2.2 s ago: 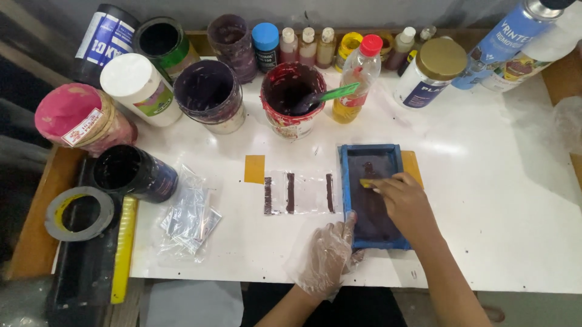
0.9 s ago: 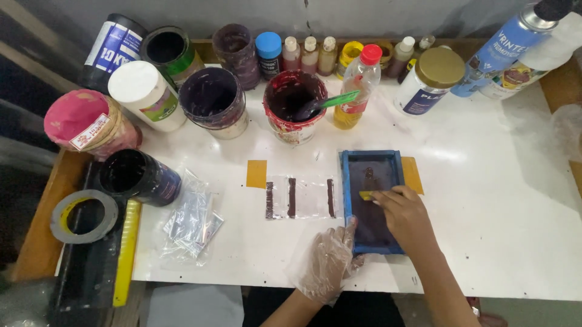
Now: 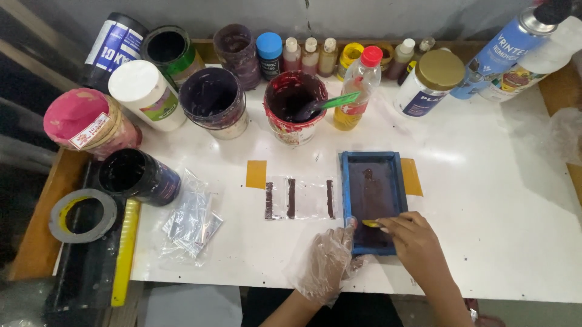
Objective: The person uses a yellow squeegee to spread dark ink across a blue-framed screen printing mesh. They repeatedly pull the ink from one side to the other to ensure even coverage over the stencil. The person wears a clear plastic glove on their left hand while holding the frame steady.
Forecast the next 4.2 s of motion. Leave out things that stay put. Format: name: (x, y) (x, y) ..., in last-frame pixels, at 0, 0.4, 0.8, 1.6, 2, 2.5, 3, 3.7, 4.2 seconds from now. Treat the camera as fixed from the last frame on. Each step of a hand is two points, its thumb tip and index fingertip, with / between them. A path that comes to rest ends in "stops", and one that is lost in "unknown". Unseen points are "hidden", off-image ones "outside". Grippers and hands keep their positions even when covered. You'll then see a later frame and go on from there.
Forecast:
blue-framed printing screen: (375, 203) (377, 201) (377, 201) (376, 201) (381, 199) (392, 201) (437, 227) (458, 236) (451, 233)
yellow squeegee: (372, 223) (410, 208) (403, 209) (426, 197) (434, 199) (459, 207) (486, 235) (493, 249) (485, 246)
left hand: (367, 254)/(352, 219) (363, 256)/(353, 217) (369, 244)/(349, 215) (349, 235)/(342, 209) (347, 241)/(353, 227) (361, 238)/(347, 212) (391, 247)/(395, 237) (398, 284)/(411, 268) (426, 270)/(411, 231)
right hand: (391, 233)/(380, 221) (424, 212)/(431, 204) (414, 214)/(422, 204) (430, 201)/(431, 190) (439, 203)/(437, 193) (463, 215)/(456, 201) (494, 246)/(494, 241) (507, 253)/(503, 243) (498, 247)/(493, 244)

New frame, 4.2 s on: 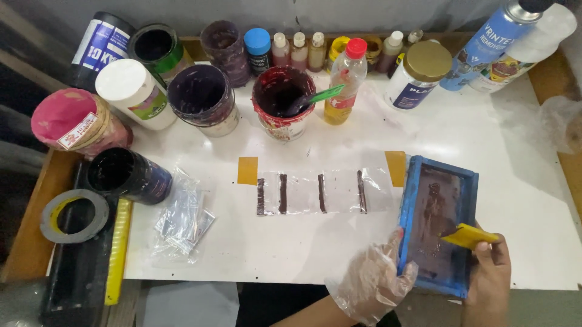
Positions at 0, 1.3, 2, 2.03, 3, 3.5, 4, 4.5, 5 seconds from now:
blue-framed printing screen: (436, 225) (340, 196) (319, 187) (316, 187) (305, 193) (304, 194) (304, 196) (296, 196) (300, 202)
yellow squeegee: (470, 237) (349, 220) (340, 226) (337, 226) (326, 231) (325, 233) (325, 235) (317, 236) (321, 240)
clear plastic strip with dark ink stripes: (325, 192) (325, 192) (325, 192) (325, 192) (325, 192) (350, 189) (348, 190) (342, 188) (319, 193)
left hand: (412, 263)/(398, 224) (323, 237)/(310, 207) (302, 231)/(286, 203) (299, 230)/(283, 204) (288, 236)/(270, 210) (288, 240)/(268, 215) (287, 241)/(270, 214) (280, 243)/(261, 217) (283, 243)/(266, 217)
right hand: (482, 237)/(478, 235) (357, 241)/(362, 224) (418, 220)/(416, 211) (420, 216)/(417, 206) (389, 181)/(383, 170) (386, 179)/(381, 163) (386, 175)/(384, 169) (386, 193)/(385, 177) (393, 200)/(397, 184)

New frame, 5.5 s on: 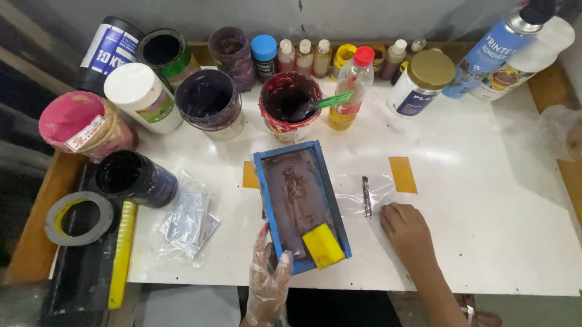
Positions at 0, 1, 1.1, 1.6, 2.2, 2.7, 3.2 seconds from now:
blue-framed printing screen: (301, 207) (275, 210) (264, 210) (236, 213) (243, 213) (235, 217) (235, 208)
yellow squeegee: (323, 246) (299, 247) (290, 248) (267, 249) (271, 249) (264, 250) (257, 240)
clear plastic strip with dark ink stripes: (348, 196) (348, 196) (348, 196) (331, 197) (327, 196) (320, 199) (309, 210)
left hand: (288, 258)/(276, 242) (260, 256)/(240, 232) (252, 258)/(229, 235) (229, 259)/(203, 239) (234, 259)/(209, 239) (227, 259)/(203, 242) (224, 254)/(210, 237)
right hand: (383, 214)/(384, 208) (401, 217)/(399, 211) (402, 212)/(402, 207) (393, 200)/(401, 195) (393, 199)/(396, 192) (394, 194)/(393, 195) (402, 195)/(397, 193)

